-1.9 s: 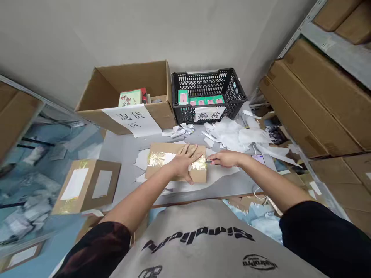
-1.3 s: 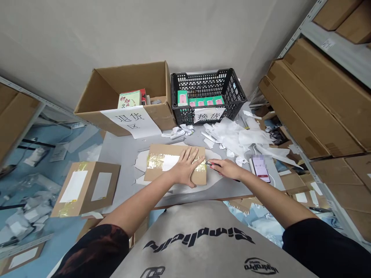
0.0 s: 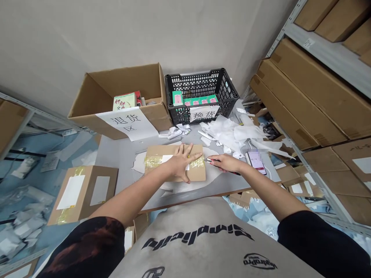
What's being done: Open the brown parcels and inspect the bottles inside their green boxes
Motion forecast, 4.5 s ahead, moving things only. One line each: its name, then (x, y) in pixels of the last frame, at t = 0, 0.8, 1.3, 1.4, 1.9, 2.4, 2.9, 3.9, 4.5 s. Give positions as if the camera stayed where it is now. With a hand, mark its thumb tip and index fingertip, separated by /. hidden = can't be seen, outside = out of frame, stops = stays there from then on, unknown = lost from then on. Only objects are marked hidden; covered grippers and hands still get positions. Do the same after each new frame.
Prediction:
red and black utility knife: (217, 163) (221, 169) (223, 172) (222, 173) (223, 176) (226, 179) (227, 184) (224, 167) (180, 160)
right hand: (209, 163)/(206, 160) (210, 165)/(206, 162) (210, 167)/(206, 163) (210, 167)/(206, 163) (211, 169)/(207, 165) (212, 170)/(208, 166) (217, 178)/(212, 173) (211, 160)/(211, 159) (180, 164)/(178, 159)

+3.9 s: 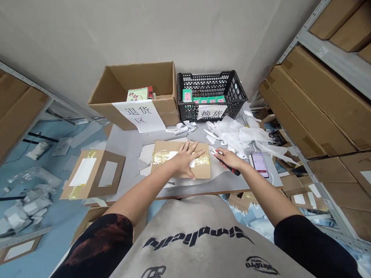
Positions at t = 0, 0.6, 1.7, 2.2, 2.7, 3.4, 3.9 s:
red and black utility knife: (227, 164) (186, 152) (166, 160) (166, 159) (174, 158) (189, 154) (205, 157)
left hand: (194, 180)/(203, 151) (170, 178)/(168, 164) (169, 181)/(169, 168) stops
right hand: (215, 156)/(214, 155) (186, 156)/(183, 152) (163, 165)/(161, 158) (163, 164)/(162, 159) (171, 162)/(169, 159) (185, 159)/(184, 159) (201, 159)/(199, 159)

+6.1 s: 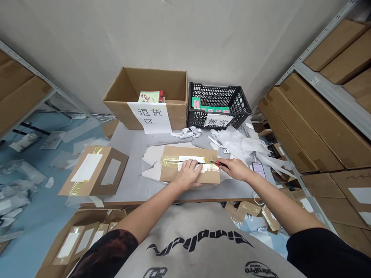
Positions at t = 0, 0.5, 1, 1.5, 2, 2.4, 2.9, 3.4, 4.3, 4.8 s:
red and black utility knife: (221, 164) (221, 165) (214, 163) (219, 163) (232, 154) (208, 151) (171, 156) (173, 159) (223, 172) (224, 175)
left hand: (200, 184)/(203, 166) (199, 184)/(203, 166) (198, 185)/(203, 167) (198, 183)/(204, 167) (199, 182)/(205, 164) (193, 184)/(198, 161) (191, 181)/(193, 163) (190, 176)/(192, 163) (190, 182)/(191, 163) (183, 157)/(185, 146)
right hand: (221, 166)/(217, 162) (220, 167)/(217, 164) (215, 164)/(214, 163) (222, 163)/(221, 163) (231, 155)/(230, 155) (206, 158)/(207, 153) (168, 157)/(172, 159) (172, 161)/(174, 159) (222, 174)/(223, 168) (189, 182)/(192, 159)

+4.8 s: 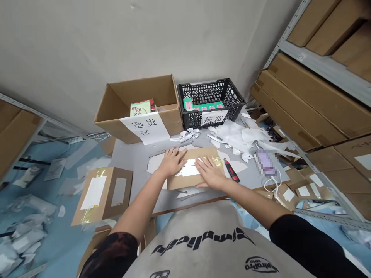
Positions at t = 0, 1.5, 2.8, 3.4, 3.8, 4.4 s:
left hand: (187, 162)/(186, 151) (190, 162)/(185, 147) (160, 171)/(168, 154) (183, 180)/(177, 155) (177, 191)/(180, 159) (178, 191)/(179, 158)
right hand: (197, 186)/(196, 163) (201, 186)/(193, 180) (214, 185)/(209, 166) (212, 183)/(210, 167) (213, 186)/(212, 167) (211, 181)/(206, 168)

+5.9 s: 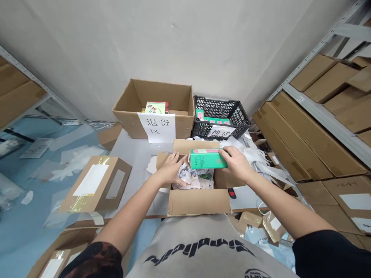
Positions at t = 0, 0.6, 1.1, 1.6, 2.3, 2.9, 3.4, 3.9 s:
green bottle box: (208, 159) (200, 159) (213, 168) (208, 165) (206, 167) (204, 164) (203, 172) (204, 172)
left hand: (186, 188)/(187, 157) (183, 162)/(181, 157) (197, 176)/(200, 165) (207, 180)/(200, 162) (206, 181)/(201, 159) (205, 181)/(197, 161) (205, 188)/(199, 167) (204, 187)/(198, 166)
right hand: (225, 164)/(218, 153) (212, 167)/(212, 147) (219, 153)/(219, 144) (221, 159)/(215, 139) (205, 176)/(207, 156) (216, 163)/(208, 159) (218, 175)/(204, 167) (220, 172)/(210, 168)

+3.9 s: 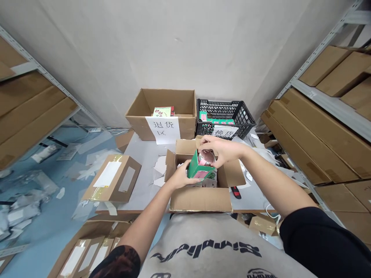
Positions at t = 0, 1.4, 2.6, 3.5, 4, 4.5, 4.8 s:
green bottle box: (201, 166) (149, 179) (148, 187) stops
pink bottle: (207, 158) (207, 160) (203, 160) (202, 168) stops
left hand: (201, 181)/(197, 162) (158, 185)/(142, 179) (207, 174)/(199, 157) (200, 178)/(199, 167) (206, 185)/(197, 167) (206, 182)/(198, 170) (199, 177)/(200, 166)
right hand: (213, 164)/(203, 160) (209, 146)/(213, 137) (197, 164)/(203, 154) (205, 169)/(207, 164) (200, 174)/(206, 162) (199, 173)/(206, 163) (209, 168)/(211, 163)

